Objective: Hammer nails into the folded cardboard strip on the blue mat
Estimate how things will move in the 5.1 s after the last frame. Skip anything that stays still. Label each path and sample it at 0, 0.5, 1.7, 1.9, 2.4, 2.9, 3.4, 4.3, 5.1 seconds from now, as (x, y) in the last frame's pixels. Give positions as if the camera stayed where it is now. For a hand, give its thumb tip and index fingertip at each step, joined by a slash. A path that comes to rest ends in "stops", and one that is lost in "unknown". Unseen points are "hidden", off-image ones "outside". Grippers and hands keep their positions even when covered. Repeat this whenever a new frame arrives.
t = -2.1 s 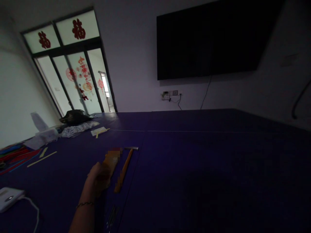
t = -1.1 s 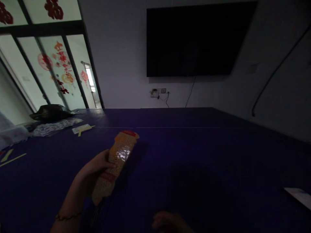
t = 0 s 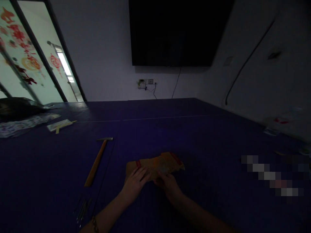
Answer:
folded brown cardboard strip with red tape: (155, 168) (154, 170) (137, 168) (137, 169) (146, 168) stops
hammer with wooden handle: (97, 161) (97, 161) (97, 161) (97, 161) (97, 161) (97, 161) (97, 161) (97, 158) (126, 162)
left hand: (145, 181)/(152, 174) (145, 177)/(146, 167) (136, 168)/(136, 163) (137, 169)/(137, 166) (150, 181)/(152, 187) (146, 182)/(146, 170) (145, 180)/(146, 169) (103, 160)/(95, 159) (125, 160)/(130, 164)
right hand: (157, 170)/(158, 173) (158, 168)/(158, 170) (159, 167)/(158, 160) (159, 167)/(159, 163) (163, 164)/(164, 161) (166, 162)/(166, 157) (159, 170)/(154, 163) (160, 171)/(156, 169) (157, 162)/(153, 163)

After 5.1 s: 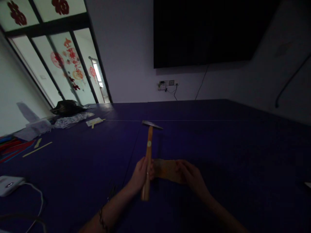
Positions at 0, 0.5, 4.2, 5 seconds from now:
hammer with wooden handle: (148, 159) (206, 185) (214, 176) (214, 176)
small metal nail: hidden hidden (171, 162) (181, 165)
left hand: (148, 156)/(152, 162) (206, 225)/(205, 208) (174, 164)/(175, 164) (182, 167)/(184, 170)
right hand: (179, 164)/(174, 165) (195, 171)/(195, 171) (183, 180)/(179, 164) (186, 180)/(182, 164)

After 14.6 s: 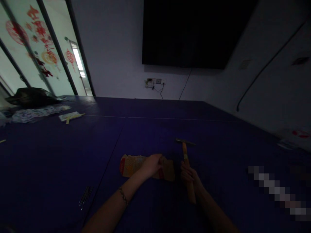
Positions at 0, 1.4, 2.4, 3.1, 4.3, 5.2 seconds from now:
small metal nail: hidden hidden (154, 155) (158, 161) stops
left hand: (162, 167)/(163, 159) (80, 196)/(81, 202) (155, 157)/(157, 157) (159, 162)/(160, 163) (162, 164)/(162, 165) (160, 163)/(161, 164)

